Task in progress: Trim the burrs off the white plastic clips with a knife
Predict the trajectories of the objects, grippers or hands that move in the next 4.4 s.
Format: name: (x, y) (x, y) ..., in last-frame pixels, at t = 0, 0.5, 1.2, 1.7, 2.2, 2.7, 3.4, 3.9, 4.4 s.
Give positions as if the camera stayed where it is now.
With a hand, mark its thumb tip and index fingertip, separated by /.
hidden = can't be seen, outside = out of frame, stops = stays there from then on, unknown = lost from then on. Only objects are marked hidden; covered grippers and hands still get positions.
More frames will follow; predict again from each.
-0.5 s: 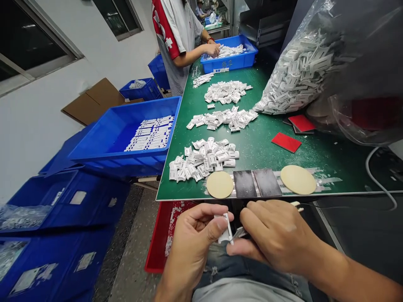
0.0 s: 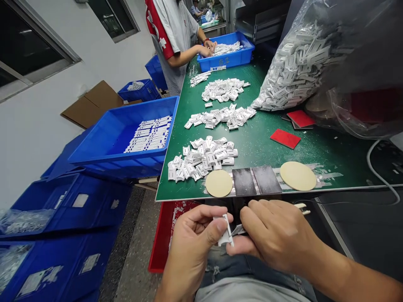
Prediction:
small trimming knife: (240, 229) (257, 236) (240, 233) (239, 231) (253, 240) (251, 211) (240, 205) (213, 249) (222, 240)
white plastic clip: (225, 231) (228, 226) (229, 238) (229, 234) (212, 204) hidden hidden hidden hidden
white plastic clip: hidden hidden hidden hidden hidden hidden (220, 208) (199, 241) (203, 238)
left hand: (227, 219)/(221, 211) (228, 214)/(222, 211) (224, 213)/(232, 231) (223, 211)/(233, 227) (207, 188)/(212, 198) (191, 124)/(187, 120) (209, 212)/(218, 199) (191, 234)/(196, 245) (165, 241)/(166, 231)
right hand: (230, 251)/(250, 233) (248, 261)/(253, 251) (231, 254)/(241, 232) (231, 248)/(245, 234) (253, 254)/(249, 247) (249, 208)/(235, 221) (225, 201)/(223, 220) (207, 250)/(203, 250) (206, 234)/(210, 248)

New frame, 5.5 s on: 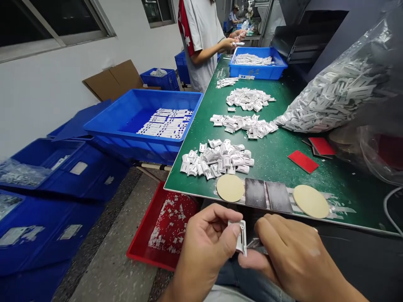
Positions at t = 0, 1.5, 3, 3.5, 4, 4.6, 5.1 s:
small trimming knife: (254, 243) (257, 242) (276, 236) (281, 254) (241, 256) (219, 266) (235, 236)
white plastic clip: hidden hidden hidden (225, 144) (224, 229) (199, 247) (208, 232)
left hand: (245, 224)/(240, 220) (245, 220)/(252, 234) (227, 130)/(224, 124) (228, 149)/(225, 144) (219, 224)/(220, 221) (165, 229)/(168, 224) (211, 226)/(209, 219)
right hand: (244, 263)/(262, 249) (251, 264)/(261, 248) (269, 237)/(252, 243) (250, 241)/(245, 229) (229, 241)/(219, 224) (209, 249)/(200, 257) (230, 245)/(223, 228)

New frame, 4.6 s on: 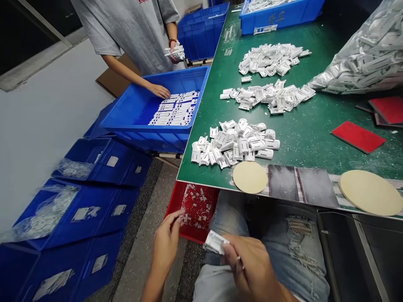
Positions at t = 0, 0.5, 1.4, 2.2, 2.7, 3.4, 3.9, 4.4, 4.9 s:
small trimming knife: (239, 265) (257, 235) (270, 253) (280, 265) (272, 262) (264, 260) (295, 265) (299, 245) (308, 249)
white plastic clip: (216, 243) (225, 228) (254, 250) (251, 240) (254, 257) (256, 263) (238, 206) hidden hidden
left hand: (183, 218)/(186, 213) (227, 222)/(225, 213) (259, 240)/(260, 231) (256, 234)/(253, 224) (247, 224)/(259, 252) (249, 226)/(257, 258) (233, 190)/(244, 195) (247, 101)/(242, 99) (246, 100)/(241, 100)
right hand: (226, 247)/(218, 253) (251, 246)/(241, 225) (260, 278)/(283, 261) (273, 287)/(283, 281) (266, 296)/(271, 264) (256, 280)/(274, 265) (287, 280)/(284, 278) (300, 251)/(281, 247) (300, 251)/(285, 251)

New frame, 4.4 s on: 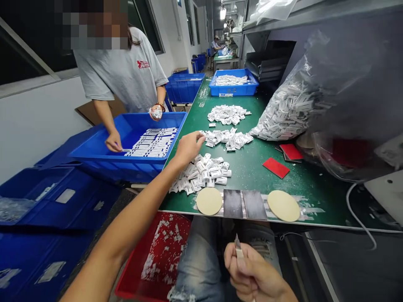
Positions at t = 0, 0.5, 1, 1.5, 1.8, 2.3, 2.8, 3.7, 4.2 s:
small trimming knife: (239, 252) (243, 253) (219, 262) (215, 259) (212, 258) (211, 261) (211, 261) (214, 268) (220, 256)
white plastic clip: hidden (203, 138) (206, 251) (188, 272) (196, 250) (196, 258) (196, 262) (197, 261) (204, 265)
left hand: (209, 142)/(207, 140) (208, 142)/(205, 141) (203, 243)/(205, 242) (155, 250)/(162, 261) (163, 246)/(165, 231) (197, 248)/(201, 243) (200, 251)/(202, 248) (201, 249)/(203, 246) (200, 257)/(202, 250)
right hand: (237, 255)/(229, 258) (234, 252)/(231, 261) (205, 256)/(204, 264) (193, 270)/(192, 282) (198, 251)/(197, 271) (199, 279)/(214, 260) (196, 277)/(220, 268) (196, 280)/(224, 272) (204, 259)/(207, 277)

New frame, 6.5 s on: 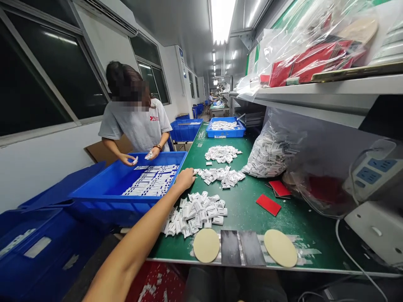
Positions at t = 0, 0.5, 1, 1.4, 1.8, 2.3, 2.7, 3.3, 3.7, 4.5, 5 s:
small trimming knife: hidden hidden (228, 290) outside outside outside outside outside outside outside (219, 294)
white plastic clip: hidden (198, 173) (194, 271) (195, 294) outside outside outside outside outside outside (193, 278)
left hand: (199, 174)/(197, 169) (202, 174)/(201, 169) (196, 264)/(197, 267) (187, 291)/(193, 292) outside outside outside outside outside (178, 299)/outside (191, 274)/(186, 273)

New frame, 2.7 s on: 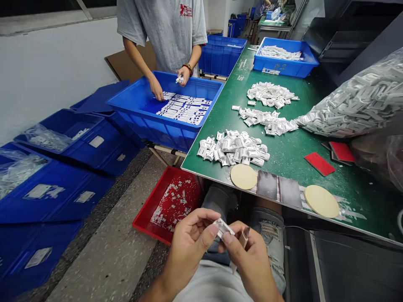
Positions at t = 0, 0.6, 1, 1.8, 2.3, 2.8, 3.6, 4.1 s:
small trimming knife: (243, 239) (248, 283) (258, 279) (264, 239) (273, 218) (274, 210) (250, 203) (256, 219)
white plastic clip: (224, 230) (234, 249) (239, 248) (234, 213) (247, 199) (239, 197) (233, 200) (221, 199)
left hand: (219, 224)/(219, 218) (230, 235)/(227, 236) (234, 227)/(236, 236) (233, 209)/(220, 210) (252, 197)/(237, 193) (245, 195)/(241, 194) (235, 197)/(241, 190) (225, 195)/(228, 188)
right hand: (223, 232)/(223, 239) (238, 242)/(228, 270) (250, 246)/(234, 269) (259, 221)/(245, 247) (257, 202)/(251, 200) (250, 194)/(245, 199) (231, 193)/(227, 194) (238, 202)/(234, 195)

